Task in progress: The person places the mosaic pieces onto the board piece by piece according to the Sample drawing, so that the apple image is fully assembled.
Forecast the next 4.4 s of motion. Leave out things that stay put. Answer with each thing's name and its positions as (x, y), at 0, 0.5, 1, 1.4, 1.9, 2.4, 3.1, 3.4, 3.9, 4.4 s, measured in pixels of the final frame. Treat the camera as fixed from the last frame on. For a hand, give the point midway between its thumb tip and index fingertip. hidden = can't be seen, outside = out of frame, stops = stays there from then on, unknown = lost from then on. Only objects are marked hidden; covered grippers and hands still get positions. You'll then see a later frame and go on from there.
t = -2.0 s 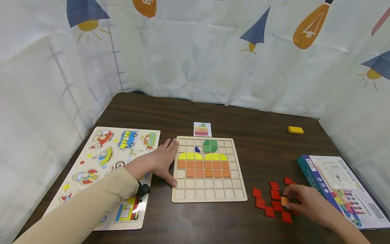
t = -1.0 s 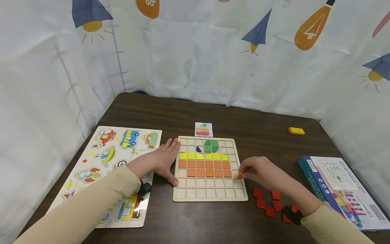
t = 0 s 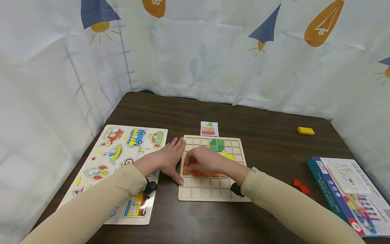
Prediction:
red square tile: (263, 193) (263, 193) (263, 193) (263, 193) (263, 193) (263, 193) (266, 186) (266, 185) (259, 180) (212, 175)
right hand: (181, 171) (181, 172) (183, 171) (211, 170) (260, 182) (257, 196) (258, 188) (259, 189) (253, 183) (208, 177)

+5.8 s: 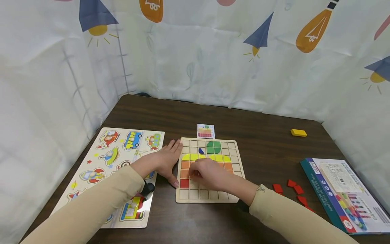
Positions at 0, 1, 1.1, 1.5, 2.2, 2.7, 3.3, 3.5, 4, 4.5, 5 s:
red square tile: hidden (256, 197) (256, 198) (258, 195) (246, 177) (202, 177) (194, 183) stops
right hand: (185, 180) (250, 200) (250, 203) (252, 202) (242, 182) (197, 179) (187, 184) (187, 184) (198, 179) (253, 177) (274, 187)

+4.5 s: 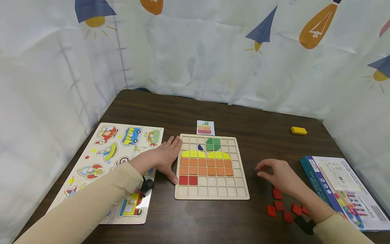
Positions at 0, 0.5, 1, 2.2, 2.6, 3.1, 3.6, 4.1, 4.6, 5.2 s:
red square tile: (276, 185) (276, 185) (276, 182) (210, 179) (202, 181) stops
red square tile: (277, 195) (277, 195) (277, 195) (277, 195) (277, 195) (277, 195) (277, 195) (276, 194) (274, 189) (269, 184)
right hand: (252, 175) (273, 185) (272, 185) (206, 180) (197, 182) (197, 181) (234, 175) (270, 192) (270, 192) (266, 187)

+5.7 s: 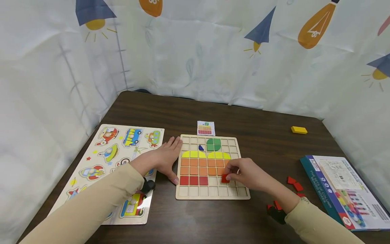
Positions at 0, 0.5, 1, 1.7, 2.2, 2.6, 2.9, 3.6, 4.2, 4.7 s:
red square tile: (225, 178) (213, 181) stops
red square tile: (298, 186) (298, 186) (298, 186) (298, 186) (298, 186) (298, 185) (298, 184) (285, 181) (232, 176) (222, 181)
right hand: (222, 180) (207, 182) (206, 182) (251, 173) (285, 172) unknown

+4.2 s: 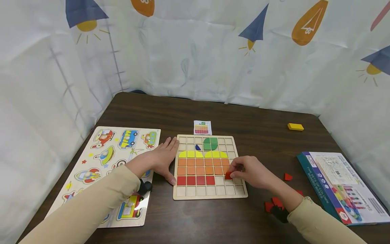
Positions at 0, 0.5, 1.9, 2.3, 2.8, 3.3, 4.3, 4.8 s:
red square tile: (229, 175) (219, 180) stops
red square tile: (277, 202) hidden (277, 201) (276, 197) (269, 186) (231, 179) stops
right hand: (226, 177) (215, 181) (270, 196) (270, 202) (263, 189) (227, 182) (227, 179) (257, 185)

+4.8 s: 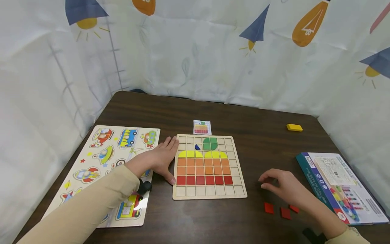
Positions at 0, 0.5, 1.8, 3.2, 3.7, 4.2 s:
red quarter-circle tile: (287, 177) (287, 177) (236, 170) (181, 191) stops
right hand: (256, 185) (280, 179) (230, 177) (175, 192) (174, 195) (214, 179)

